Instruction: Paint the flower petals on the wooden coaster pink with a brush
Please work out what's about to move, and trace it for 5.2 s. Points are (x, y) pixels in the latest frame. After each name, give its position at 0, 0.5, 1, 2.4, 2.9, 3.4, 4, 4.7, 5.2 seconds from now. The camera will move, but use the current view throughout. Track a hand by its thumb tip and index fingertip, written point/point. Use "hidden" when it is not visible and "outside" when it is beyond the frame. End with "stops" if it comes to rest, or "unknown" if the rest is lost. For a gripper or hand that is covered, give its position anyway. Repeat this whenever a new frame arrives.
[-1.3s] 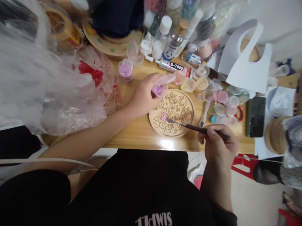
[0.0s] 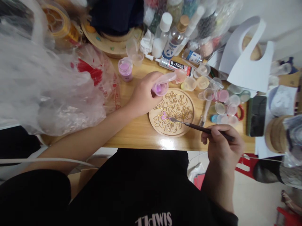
dark-handled palette knife (painting tool): (202, 129) (200, 128) (201, 128) (197, 127) (197, 128) (201, 129) (202, 130) (201, 129) (195, 128)
right hand: (210, 127)/(210, 131) (209, 127)/(209, 131) (209, 126)/(210, 130) (204, 125)/(206, 129) (206, 126)/(206, 130) (209, 127)/(210, 131) (211, 128)/(211, 132) (210, 127)/(210, 131) (203, 126)/(204, 129)

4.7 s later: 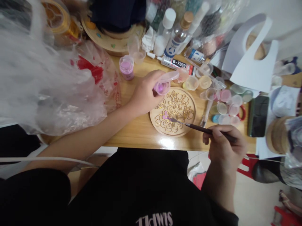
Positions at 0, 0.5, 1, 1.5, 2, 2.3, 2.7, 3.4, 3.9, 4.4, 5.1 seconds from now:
right hand: (212, 128)/(212, 131) (205, 127)/(206, 129) (207, 126)/(208, 129) (208, 126)/(209, 129) (208, 126)/(209, 129) (206, 126)/(207, 129) (212, 126)/(212, 130) stops

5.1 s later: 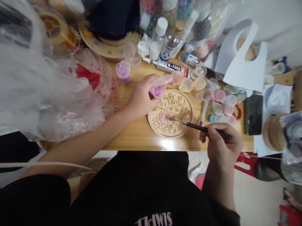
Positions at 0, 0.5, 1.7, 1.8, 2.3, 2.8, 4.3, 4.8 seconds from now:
dark-handled palette knife (painting tool): (199, 128) (198, 128) (206, 126) (207, 123) (200, 106) (197, 110) (197, 109) (203, 128)
left hand: (158, 93)/(163, 85) (158, 93)/(162, 83) (156, 93)/(159, 86) (156, 93)/(158, 85) (157, 95)/(160, 91) (159, 96)/(161, 95) (155, 98)/(160, 93) (157, 96)/(161, 88)
right hand: (208, 127)/(208, 130) (207, 126)/(207, 130) (222, 125)/(216, 128) (222, 124)/(216, 127) (205, 104)/(204, 108) (197, 107)/(197, 110) (209, 107)/(204, 112) (214, 128)/(211, 131)

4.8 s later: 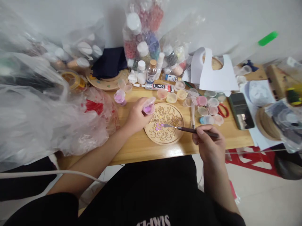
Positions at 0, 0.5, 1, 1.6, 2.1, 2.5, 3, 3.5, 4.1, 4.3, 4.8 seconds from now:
right hand: (197, 129)/(198, 131) (189, 129)/(191, 131) (191, 129)/(192, 131) (191, 126)/(193, 128) (189, 127)/(191, 129) (187, 129)/(190, 130) (187, 129)/(188, 130) (188, 129)/(191, 130) stops

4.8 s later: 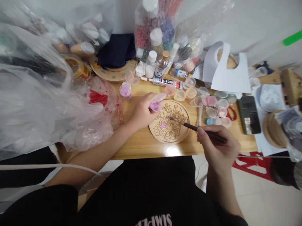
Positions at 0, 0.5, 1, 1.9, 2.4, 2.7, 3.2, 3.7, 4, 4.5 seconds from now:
dark-handled palette knife (painting tool): (196, 129) (197, 130) (195, 129) (196, 129) (199, 129) (194, 132) (193, 132) (193, 133) stops

